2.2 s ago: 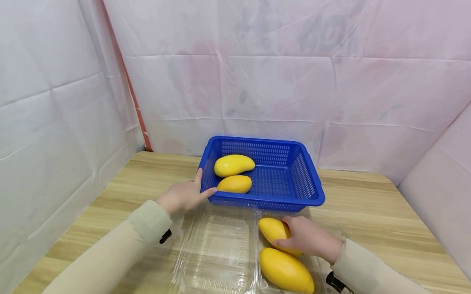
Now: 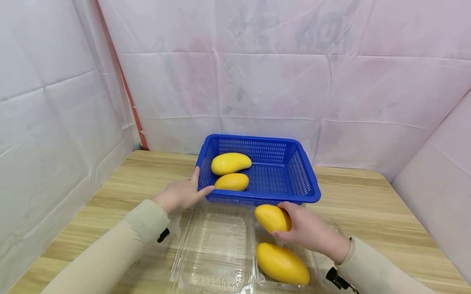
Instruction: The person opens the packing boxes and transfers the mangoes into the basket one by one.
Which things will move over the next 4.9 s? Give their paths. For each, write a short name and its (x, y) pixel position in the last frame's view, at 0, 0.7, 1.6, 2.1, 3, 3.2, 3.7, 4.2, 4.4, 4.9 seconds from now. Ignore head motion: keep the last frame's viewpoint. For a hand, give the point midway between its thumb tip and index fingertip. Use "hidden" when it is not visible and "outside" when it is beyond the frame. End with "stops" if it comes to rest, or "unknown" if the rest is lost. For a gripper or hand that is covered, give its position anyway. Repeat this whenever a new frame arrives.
small yellow mango: (274, 220) (280, 215) (286, 198) (286, 186) (281, 171) (279, 168) (273, 161) (273, 160) (273, 158) (271, 154)
right hand: (282, 225) (288, 220) (295, 202) (295, 191) (291, 175) (289, 172) (283, 164) (283, 162) (282, 159) (280, 156)

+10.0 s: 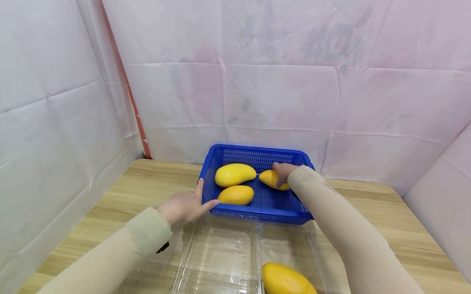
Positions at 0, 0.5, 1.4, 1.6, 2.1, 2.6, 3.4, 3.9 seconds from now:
right hand: (282, 180) (284, 179) (286, 174) (285, 174) (283, 178) (286, 189) (291, 202) (290, 234)

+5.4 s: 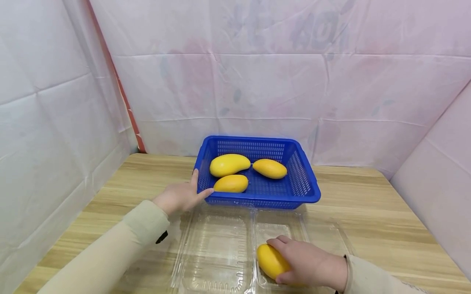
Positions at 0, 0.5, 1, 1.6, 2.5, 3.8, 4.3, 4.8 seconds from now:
large yellow mango: (283, 265) (283, 262) (282, 259) (281, 255) (281, 246) (283, 217) (285, 202) (286, 190)
right hand: (278, 265) (279, 263) (278, 259) (278, 252) (279, 242) (284, 215) (286, 200) (288, 187)

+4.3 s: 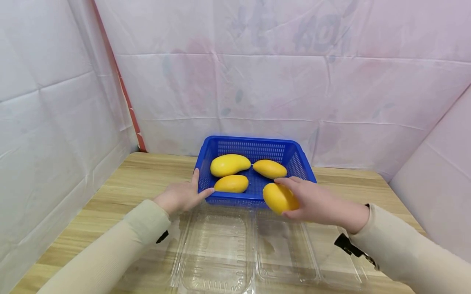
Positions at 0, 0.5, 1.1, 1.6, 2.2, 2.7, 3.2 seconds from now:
large yellow mango: (286, 202) (286, 190) (285, 176) (281, 174) (276, 176) (276, 176) (274, 180)
right hand: (287, 200) (289, 187) (288, 174) (283, 173) (273, 174) (275, 176) (272, 181)

